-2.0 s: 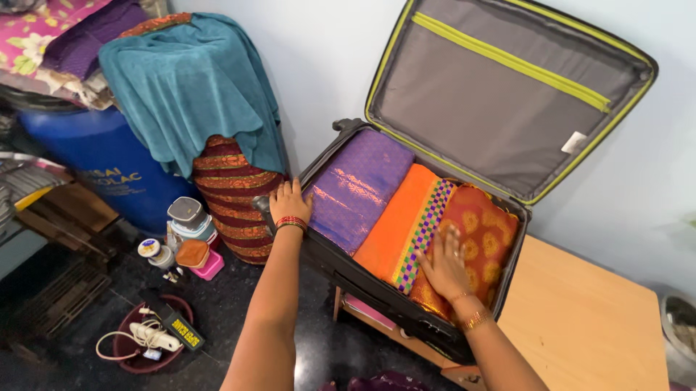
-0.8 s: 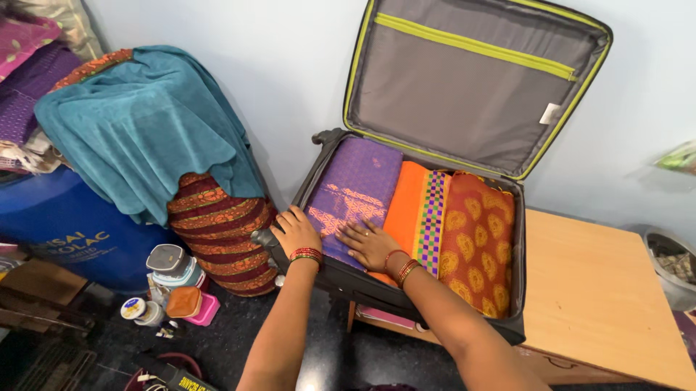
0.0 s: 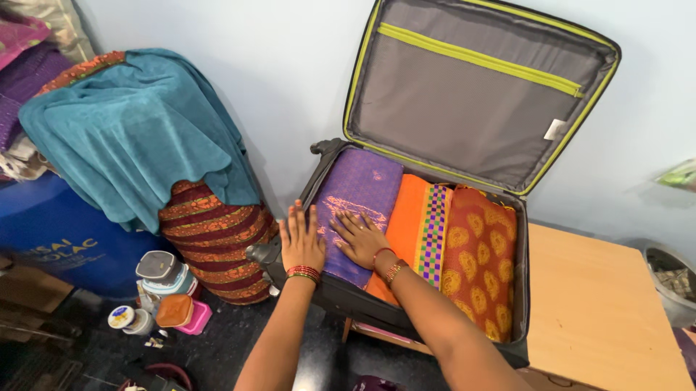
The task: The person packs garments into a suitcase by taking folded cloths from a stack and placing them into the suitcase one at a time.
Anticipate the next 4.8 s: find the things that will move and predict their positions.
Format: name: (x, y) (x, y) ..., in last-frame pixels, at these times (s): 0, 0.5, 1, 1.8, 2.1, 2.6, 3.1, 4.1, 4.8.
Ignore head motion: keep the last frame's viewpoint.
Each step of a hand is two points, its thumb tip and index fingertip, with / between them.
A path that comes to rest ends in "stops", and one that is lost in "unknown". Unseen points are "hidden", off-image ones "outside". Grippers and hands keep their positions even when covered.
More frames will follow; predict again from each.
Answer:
left hand: (323, 236)/(310, 206) (335, 248)/(313, 218) (335, 245)/(313, 215) (335, 250)/(315, 219) (336, 249)/(315, 219) (332, 251)/(314, 220) (334, 252)/(315, 221) (340, 254)/(312, 211) (339, 256)/(314, 216)
right hand: (339, 244)/(332, 220) (332, 211)/(332, 188) (334, 185)/(339, 166) (392, 194)/(410, 180) (411, 202)/(436, 189) (372, 235)/(386, 210) (338, 233)/(336, 209) (368, 192)/(380, 175) (400, 226)/(417, 206)

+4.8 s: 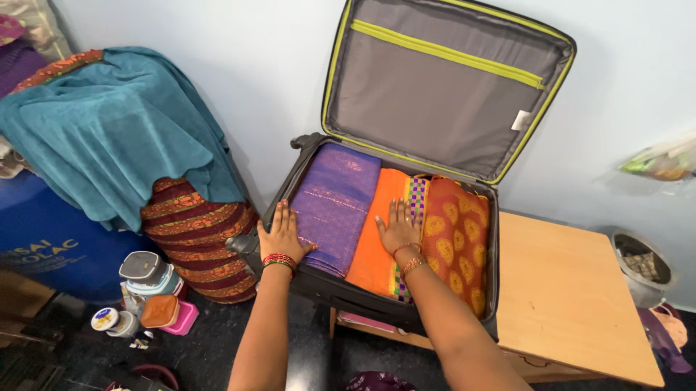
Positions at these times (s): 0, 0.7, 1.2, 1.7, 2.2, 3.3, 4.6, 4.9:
left hand: (316, 247)/(291, 209) (319, 250)/(290, 209) (319, 248)/(295, 210) (312, 231)/(293, 212) (302, 230)/(284, 210) (280, 237)/(276, 223) stops
right hand: (377, 218)/(393, 199) (337, 235)/(335, 210) (344, 189)/(351, 169) (344, 178)/(353, 159) (323, 219)/(337, 193) (361, 293)/(346, 263) (361, 218)/(358, 201) (339, 227)/(354, 201)

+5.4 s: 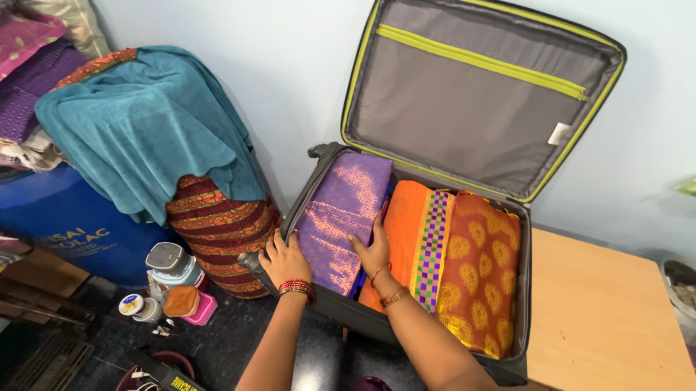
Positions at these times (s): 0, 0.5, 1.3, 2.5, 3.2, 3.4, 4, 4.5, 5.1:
folded purple saree with blue border: (341, 219) (346, 219) (364, 226) (341, 218) (344, 220) (344, 221) (371, 210) (574, 130) (476, 236)
right hand: (350, 236)/(379, 209) (362, 228)/(373, 216) (382, 223)/(391, 213) (343, 249)/(359, 222) (365, 233)/(354, 229) (362, 235)/(351, 232) (376, 241)/(380, 216) (520, 232)/(532, 214) (475, 280)/(464, 245)

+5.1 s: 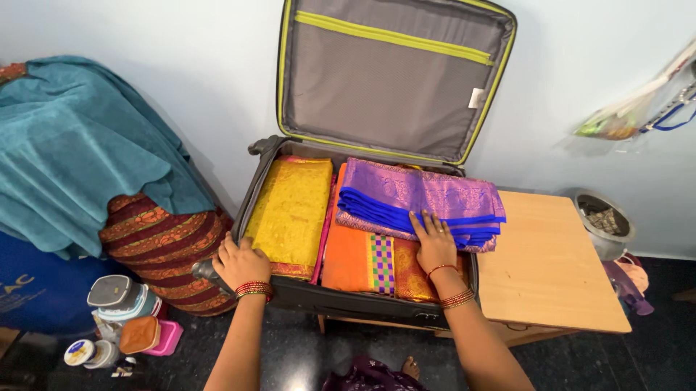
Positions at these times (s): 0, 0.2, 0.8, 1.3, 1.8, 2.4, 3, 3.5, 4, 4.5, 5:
folded purple saree with blue border: (421, 202) (420, 202) (420, 203) (424, 205) (428, 203) (426, 202) (422, 203) (424, 197) (436, 200) (582, 157) (558, 247)
left hand: (254, 249)/(247, 240) (252, 250)/(248, 244) (246, 249)/(238, 246) (245, 251)/(239, 250) (242, 253)/(237, 251) (239, 249)/(234, 252) (235, 248)/(231, 252) (238, 249)/(238, 253) (242, 259)/(242, 250) (259, 269)/(257, 262) (262, 277)/(257, 267)
right hand: (427, 242)/(412, 212) (425, 242)/(413, 213) (418, 241)/(410, 216) (418, 246)/(411, 219) (420, 233)/(421, 208) (419, 236)/(421, 207) (421, 229)/(417, 205) (424, 233)/(421, 203) (431, 230)/(429, 202) (543, 206)/(545, 200) (539, 258)/(531, 260)

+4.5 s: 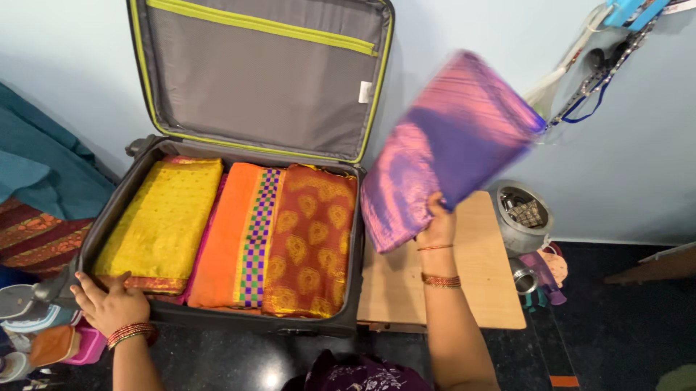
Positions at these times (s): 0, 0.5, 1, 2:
folded purple saree with blue border: (448, 150) (459, 237) (434, 223) (430, 213)
left hand: (129, 283)/(129, 276) (134, 291)/(130, 280) (140, 293)/(134, 283) (145, 287)/(129, 283)
right hand: (428, 199)/(430, 193) (448, 248)/(442, 250) (422, 238)/(417, 242) (334, 208)/(337, 208)

